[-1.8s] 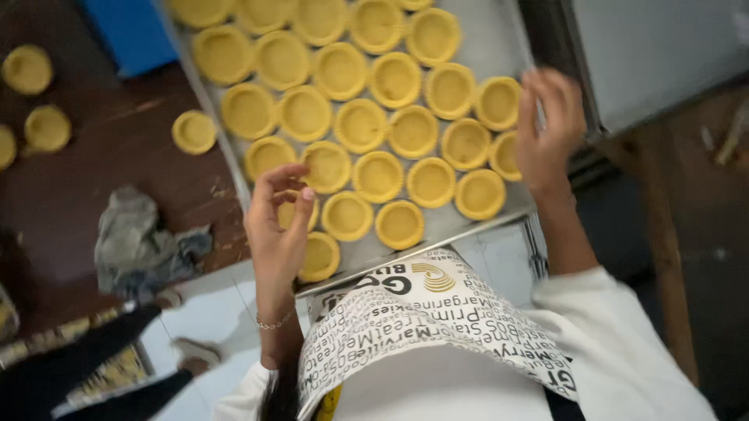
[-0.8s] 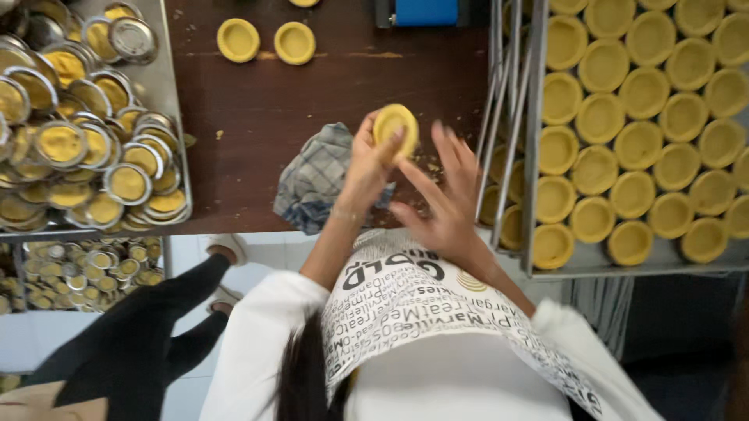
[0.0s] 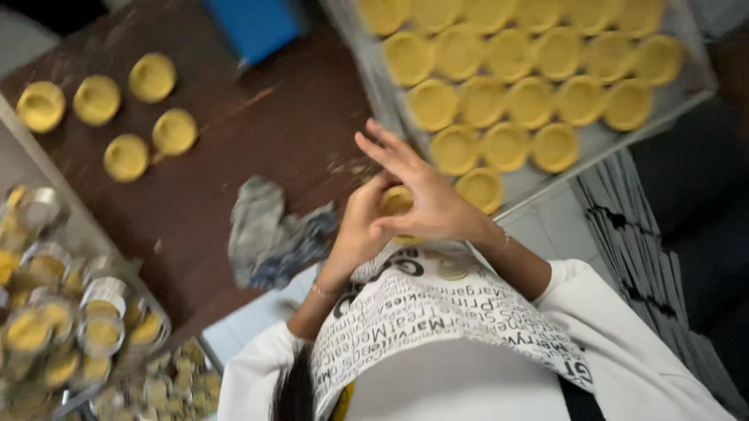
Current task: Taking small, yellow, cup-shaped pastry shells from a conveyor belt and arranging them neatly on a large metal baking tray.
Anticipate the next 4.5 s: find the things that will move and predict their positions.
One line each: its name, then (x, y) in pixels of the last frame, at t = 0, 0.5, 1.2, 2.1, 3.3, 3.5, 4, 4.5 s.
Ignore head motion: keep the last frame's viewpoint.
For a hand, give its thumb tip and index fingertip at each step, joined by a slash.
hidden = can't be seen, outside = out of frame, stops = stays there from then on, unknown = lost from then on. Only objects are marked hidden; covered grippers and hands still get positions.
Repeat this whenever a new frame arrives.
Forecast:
yellow pastry shell: (398, 210) outside outside hidden hidden hidden outside outside
yellow pastry shell: (174, 132) (174, 132) (174, 132) (236, 186) (473, 166) outside outside outside
yellow pastry shell: (126, 157) (126, 157) (126, 157) (126, 157) (176, 197) (212, 217) (282, 195) outside
left hand: (392, 219)/(405, 181) (499, 92)/(494, 73) (312, 147)/(306, 140) (233, 181)/(212, 191) (183, 189)/(161, 196) (205, 212)/(197, 222) (270, 193)/(244, 204) outside
right hand: (371, 242)/(359, 140) outside (615, 2)/outside (432, 158)/(424, 138) (485, 100)/(457, 101) outside outside outside

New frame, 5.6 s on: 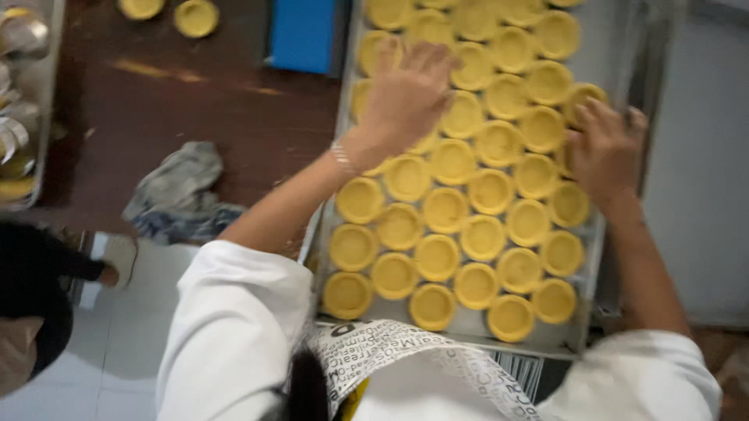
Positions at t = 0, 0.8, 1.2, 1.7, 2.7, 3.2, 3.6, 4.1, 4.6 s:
yellow pastry shell: (584, 105) hidden hidden hidden hidden hidden (606, 100) stops
yellow pastry shell: (195, 16) (219, 69) (210, 103) (217, 109) (262, 187) (599, 152) (609, 108) (623, 50) (623, 50)
yellow pastry shell: (140, 3) (140, 3) (153, 3) (129, 92) (184, 126) (236, 105) (351, 106) (576, 8) (617, 3)
large metal baking tray: (702, 164) (702, 164) (702, 164) (702, 164) (702, 164) (702, 164) (702, 164) (702, 164) (715, 180)
left hand: (446, 91)/(454, 58) (234, 101)/(225, 75) (204, 48)/(190, 18) (170, 129)/(164, 105) (182, 127)/(174, 114) (230, 105)/(241, 92) (341, 109)/(342, 84) (566, 17)/outside (555, 8)/outside
right hand: (572, 131)/(578, 109) (312, 222)/(341, 203) (166, 154)/(168, 140) (192, 132)/(201, 115) (274, 183)/(276, 171) (615, 139)/(634, 141) unknown

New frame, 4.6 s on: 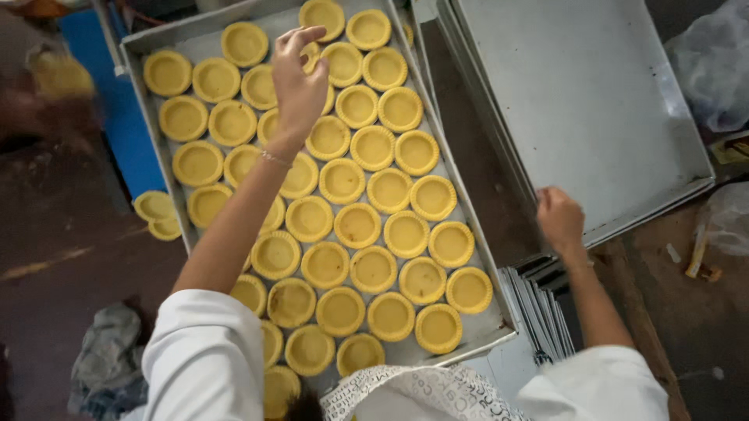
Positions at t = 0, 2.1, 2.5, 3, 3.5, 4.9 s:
large metal baking tray: (573, 105) (489, 163) (385, 216) (344, 239) (337, 227) (342, 218)
left hand: (324, 58)/(326, 30) (340, 166)/(344, 127) (206, 215)/(215, 197) (201, 266)/(191, 227) (208, 286)/(196, 264) (199, 229)/(178, 216)
right hand: (542, 195)/(539, 195) (648, 223)/(659, 196) (553, 236)/(557, 226) (513, 252)/(515, 247) (498, 250)/(515, 264) (101, 409)/(97, 396)

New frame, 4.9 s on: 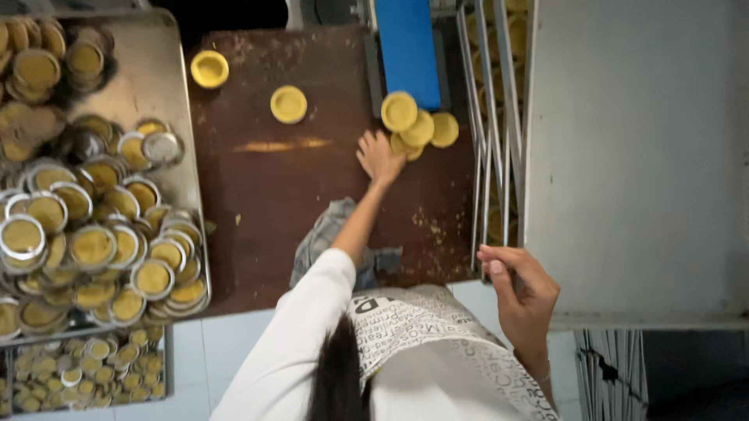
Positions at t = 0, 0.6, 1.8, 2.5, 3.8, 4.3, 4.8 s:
yellow pastry shell: (406, 144) (382, 236) (508, 293) (642, 290) (551, 286) stops
yellow pastry shell: (399, 111) (399, 111) (399, 111) (399, 111) (407, 249) (429, 266) (535, 322)
left hand: (402, 150)/(380, 134) (411, 239)/(401, 211) (509, 314)/(504, 273) (649, 299)/(615, 266) (413, 266)/(420, 236) (448, 286)/(447, 251) (521, 333)/(539, 295)
right hand: (493, 259)/(481, 249) (370, 238)/(383, 180) (473, 319)/(485, 236) (612, 310)/(595, 227) (394, 227)/(445, 161) (401, 299)/(434, 228) (513, 295)/(529, 219)

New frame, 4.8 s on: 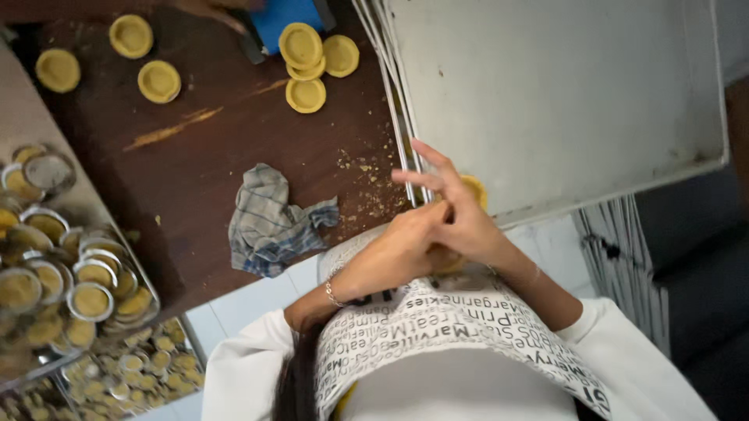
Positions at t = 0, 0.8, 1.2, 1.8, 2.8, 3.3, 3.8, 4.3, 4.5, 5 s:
yellow pastry shell: (442, 248) (456, 117) (436, 158) stops
yellow pastry shell: (305, 94) (292, 94) (301, 177) (296, 242) (318, 213) (469, 115) (455, 93) (431, 104) (422, 104) (422, 104)
yellow pastry shell: hidden hidden (239, 56) (239, 56) (239, 56) (239, 56) (276, 87) (267, 135) (251, 165) (259, 247)
left hand: (448, 259)/(457, 215) (294, 91)/(266, 102) (299, 169)/(299, 164) (309, 239)/(298, 216) (328, 220)/(311, 190) (269, 131)/(267, 122) (285, 91)/(251, 93) (275, 136)/(269, 131) (277, 158)/(273, 150) (324, 247)/(323, 213)
right hand: (407, 229)/(417, 139) (423, 172)/(431, 126) (362, 221)/(365, 184) (257, 252)/(266, 187) (323, 193)/(311, 185) (472, 106)/(487, 78) (443, 111)/(461, 66) (387, 161)/(406, 111) (305, 207)/(318, 151) (271, 238)/(291, 174)

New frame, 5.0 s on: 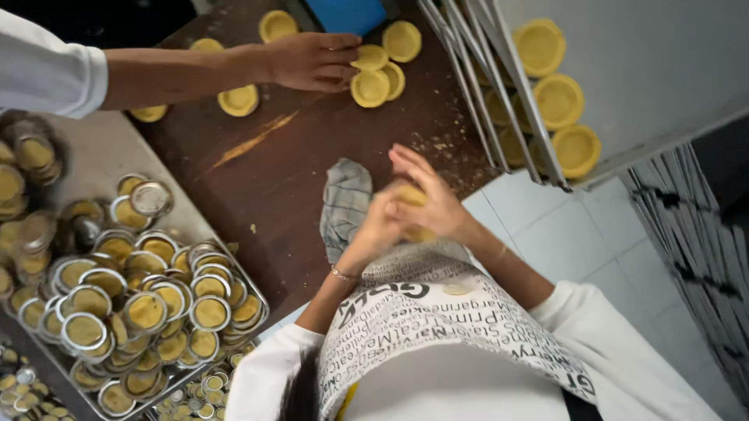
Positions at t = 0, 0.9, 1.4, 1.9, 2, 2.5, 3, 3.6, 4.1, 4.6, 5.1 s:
yellow pastry shell: (410, 210) (569, 17) outside outside stops
yellow pastry shell: (370, 87) (370, 87) (359, 97) (351, 107) (361, 129) (490, 191) (604, 123) (696, 11) outside outside outside
yellow pastry shell: (391, 81) (391, 81) (391, 81) (391, 81) (391, 81) (391, 81) (391, 81) (391, 81) (358, 121) (358, 263) (323, 274)
left hand: (434, 216)/(425, 184) (401, 102)/(385, 91) (364, 105)/(340, 121) (357, 120)/(341, 115) (363, 135)/(354, 125) (487, 189)/(487, 148) (573, 99)/(562, 51) (405, 65)/(368, 43) (355, 133)/(346, 124) (378, 245)/(354, 202) (342, 251)/(320, 228)
right hand: (386, 214)/(392, 151) outside (509, 21)/outside (499, 133)/(501, 88) (475, 161)/(474, 124) (446, 185)/(478, 79) (622, 105)/(561, 79) (604, 89)/(639, 33) (457, 6)/outside (313, 269)/(258, 231) (274, 275)/(233, 235)

